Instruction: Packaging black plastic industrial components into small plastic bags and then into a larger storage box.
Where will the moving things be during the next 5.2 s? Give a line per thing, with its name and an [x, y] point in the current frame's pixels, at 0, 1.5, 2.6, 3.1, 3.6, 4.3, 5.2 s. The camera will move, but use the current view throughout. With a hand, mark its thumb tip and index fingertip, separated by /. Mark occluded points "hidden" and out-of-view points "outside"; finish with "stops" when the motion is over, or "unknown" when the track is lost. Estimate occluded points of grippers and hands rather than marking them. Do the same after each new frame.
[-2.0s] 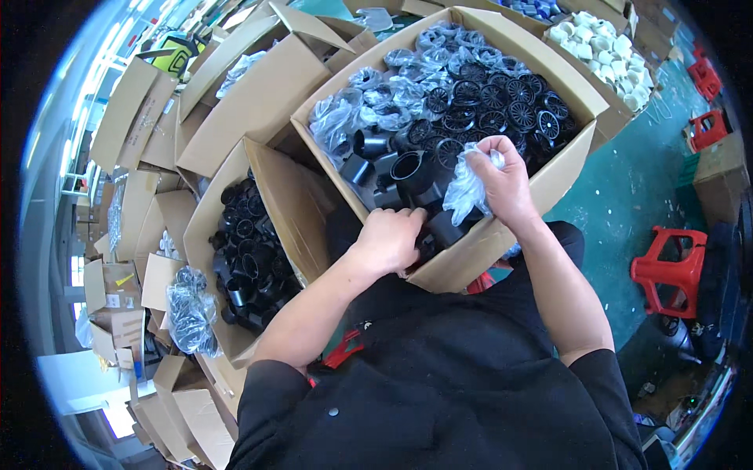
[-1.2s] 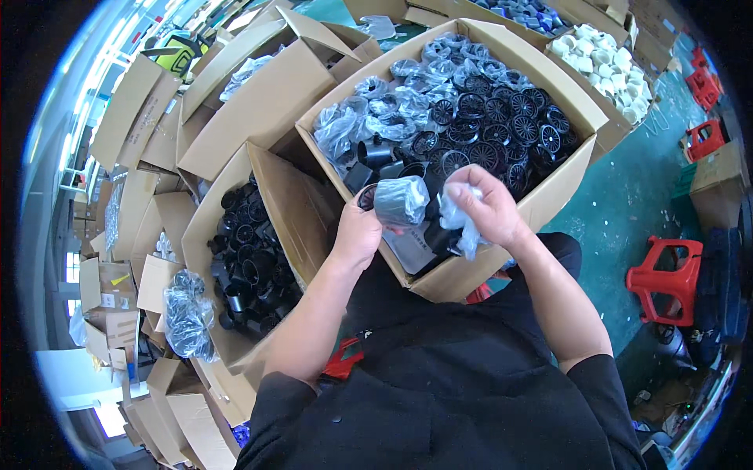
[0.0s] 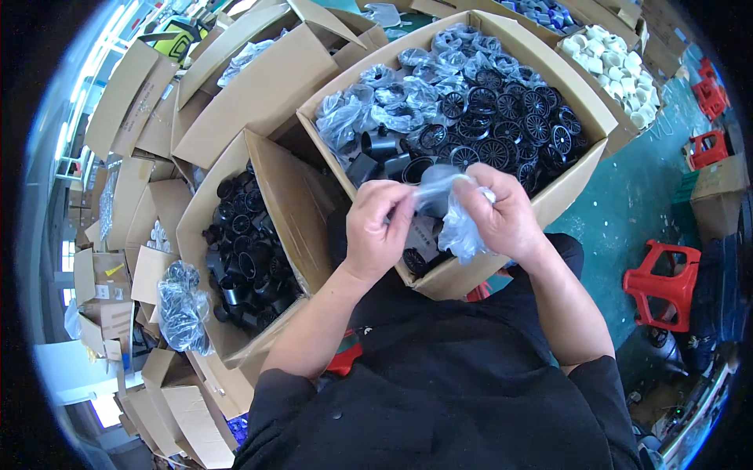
bunch of clear plastic bags: [464, 223] [501, 194] [461, 220] [465, 198] [471, 186] [476, 190] [475, 192]
black plastic cylindrical part: [337, 127] [338, 113] [418, 186] [417, 182] [414, 182] [416, 188] [440, 188]
left hand: [413, 205]/[408, 179] [343, 136]/[343, 133] [385, 177]/[399, 170] [391, 167]/[400, 164] [398, 157]/[400, 153] [396, 147]/[394, 140] [399, 161]/[403, 154]
right hand: [456, 191]/[462, 205] [516, 167]/[515, 172] [450, 197]/[455, 196] [457, 197]/[466, 194] [476, 171]/[483, 170] [485, 171]/[486, 170] [488, 171]/[485, 160]

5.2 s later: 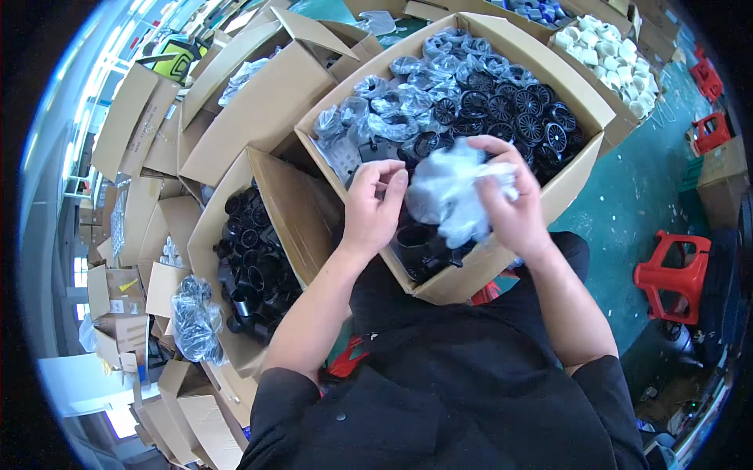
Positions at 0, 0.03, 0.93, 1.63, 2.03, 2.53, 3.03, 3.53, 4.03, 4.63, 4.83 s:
bunch of clear plastic bags: [466, 197] [474, 193] [482, 183] [460, 224] [454, 221] [448, 212] [477, 190] [477, 192] [452, 221] [457, 219] [458, 210]
black plastic cylindrical part: [394, 127] [394, 127] [402, 127] [424, 191] [434, 194] hidden hidden hidden hidden hidden hidden
black plastic cylindrical part: hidden hidden hidden hidden hidden hidden hidden [353, 121] [418, 178] [416, 186] [411, 174]
left hand: [392, 172]/[396, 164] [394, 170]/[397, 163] [377, 137]/[385, 137] [395, 190]/[401, 186] [427, 200]/[424, 188] [428, 199]/[428, 193] [371, 136]/[363, 134] [353, 133]/[351, 133] [391, 179]/[404, 180] [387, 190]/[394, 190] [375, 185]/[385, 187]
right hand: [478, 176]/[474, 165] [486, 173]/[483, 162] [497, 165]/[498, 175] [464, 187]/[470, 197] [452, 195]/[456, 201] [457, 185]/[458, 182] [491, 175]/[496, 188] [493, 168]/[496, 165] [446, 201]/[448, 185] [460, 182]/[460, 180] [458, 179]/[461, 170]

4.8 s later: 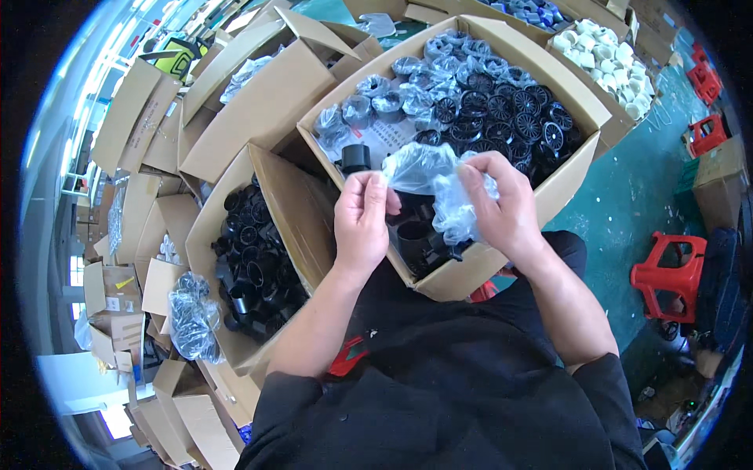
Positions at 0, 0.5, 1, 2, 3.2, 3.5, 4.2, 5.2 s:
bunch of clear plastic bags: [459, 206] [442, 223] [488, 184] [463, 200] [467, 204] [462, 202] [480, 197] [514, 150]
black plastic cylindrical part: [414, 169] [367, 189] hidden hidden hidden hidden hidden hidden
black plastic cylindrical part: hidden hidden [403, 152] [419, 149] [437, 164] [425, 161] [440, 149] hidden
left hand: [379, 180]/[388, 183] [406, 183]/[408, 181] [408, 156]/[405, 147] [394, 152]/[413, 152] [409, 166]/[416, 162] [405, 165]/[404, 167] [467, 187]/[464, 172] [424, 161]/[424, 146]
right hand: [460, 175]/[461, 167] [447, 208]/[446, 188] [499, 165]/[496, 163] [461, 177]/[466, 157] [469, 157]/[454, 156] [471, 159]/[459, 159] [479, 185]/[481, 174] [533, 141]/[540, 136]

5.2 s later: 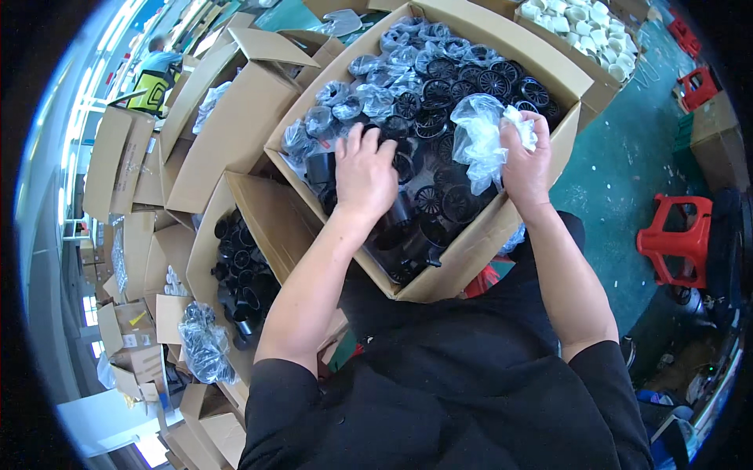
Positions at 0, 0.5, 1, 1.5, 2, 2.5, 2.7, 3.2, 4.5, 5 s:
bunch of clear plastic bags: [486, 137] [485, 144] [483, 145] [477, 150] [451, 199] [462, 193] [463, 191] [453, 201] [505, 107] [499, 110]
black plastic cylindrical part: hidden hidden [405, 155] [409, 144] [417, 177] [419, 164] [419, 157] hidden hidden hidden
left hand: [394, 162]/[392, 147] [418, 167]/[414, 157] [394, 152]/[388, 147] [394, 155]/[395, 153] [386, 182]/[398, 178] [395, 192]/[400, 187] [415, 194]/[415, 185] [422, 192]/[420, 188] [420, 156]/[420, 147] [472, 190]/[475, 175]
right hand: [505, 125]/[513, 118] [498, 128]/[502, 119] [495, 128]/[498, 122] [485, 132]/[488, 125] [445, 175]/[452, 181] [448, 151]/[454, 166] [445, 152]/[452, 164] [438, 169]/[438, 176] [527, 91]/[525, 92] [521, 95]/[522, 90]

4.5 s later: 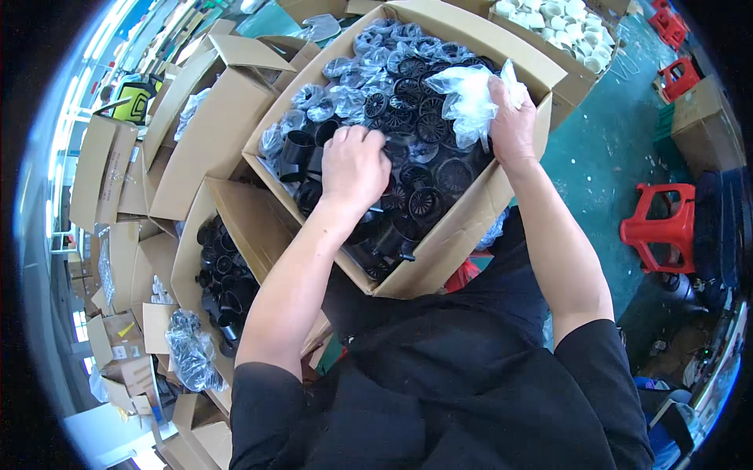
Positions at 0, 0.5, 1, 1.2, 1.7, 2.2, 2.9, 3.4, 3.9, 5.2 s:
bunch of clear plastic bags: [473, 101] [467, 104] [445, 162] [416, 197] [401, 155] [439, 132] [487, 136] [507, 136] [427, 202] [451, 158]
black plastic cylindrical part: hidden hidden [377, 152] [373, 155] [331, 184] [363, 184] hidden hidden hidden hidden
black plastic cylindrical part: hidden hidden hidden hidden hidden hidden [417, 140] [421, 140] [385, 158] [353, 195]
left hand: [390, 153]/[389, 145] [444, 185]/[446, 170] [366, 164]/[377, 157] [364, 170]/[373, 166] [329, 176]/[330, 170] [374, 177]/[370, 167] [406, 147]/[402, 133] [418, 157]/[417, 147] [348, 164]/[368, 160] [321, 161]/[319, 190]
right hand: [494, 84]/[494, 86] [488, 88]/[490, 84] [445, 130]/[445, 122] [404, 170]/[403, 166] [394, 119]/[394, 118] [443, 93]/[451, 93] [498, 95]/[486, 100] [524, 92]/[510, 92] [410, 169]/[413, 175] [463, 143]/[471, 143]

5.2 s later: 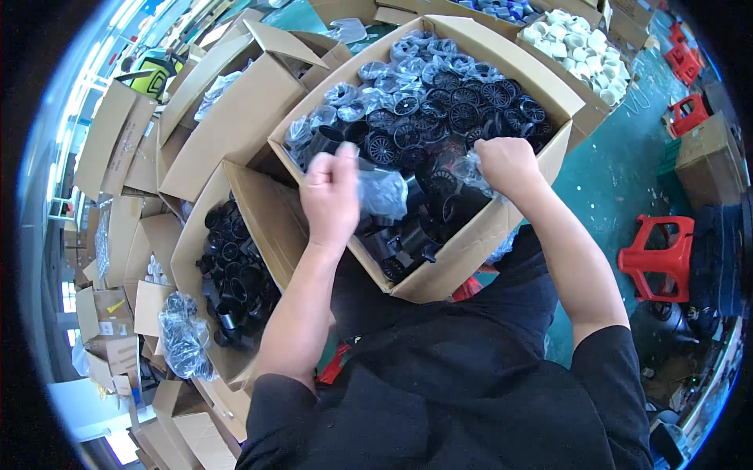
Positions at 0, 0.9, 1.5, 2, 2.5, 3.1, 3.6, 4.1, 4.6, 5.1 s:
bunch of clear plastic bags: [473, 172] [461, 165] [466, 165] [456, 189] [456, 177] [442, 189] [444, 163] [444, 190] [428, 169] [415, 214]
black plastic cylindrical part: hidden hidden [442, 146] [420, 166] [386, 144] [407, 143] [426, 124] [414, 175] hidden hidden
left hand: [358, 156]/[351, 185] [339, 155]/[344, 179] [387, 166]/[384, 174] [398, 160]/[393, 156] [354, 131]/[362, 133] [356, 143]/[362, 142] [341, 145]/[348, 142] [345, 138]/[353, 140] [334, 141]/[342, 140] [384, 175]/[394, 166]
right hand: [486, 159]/[493, 159] [476, 158]/[474, 146] [464, 161]/[460, 131] [448, 170]/[441, 146] [468, 138]/[456, 138] [444, 150]/[439, 157] [454, 136]/[458, 133] [442, 150]/[450, 144] [442, 145]/[451, 136] [406, 195]/[393, 189]

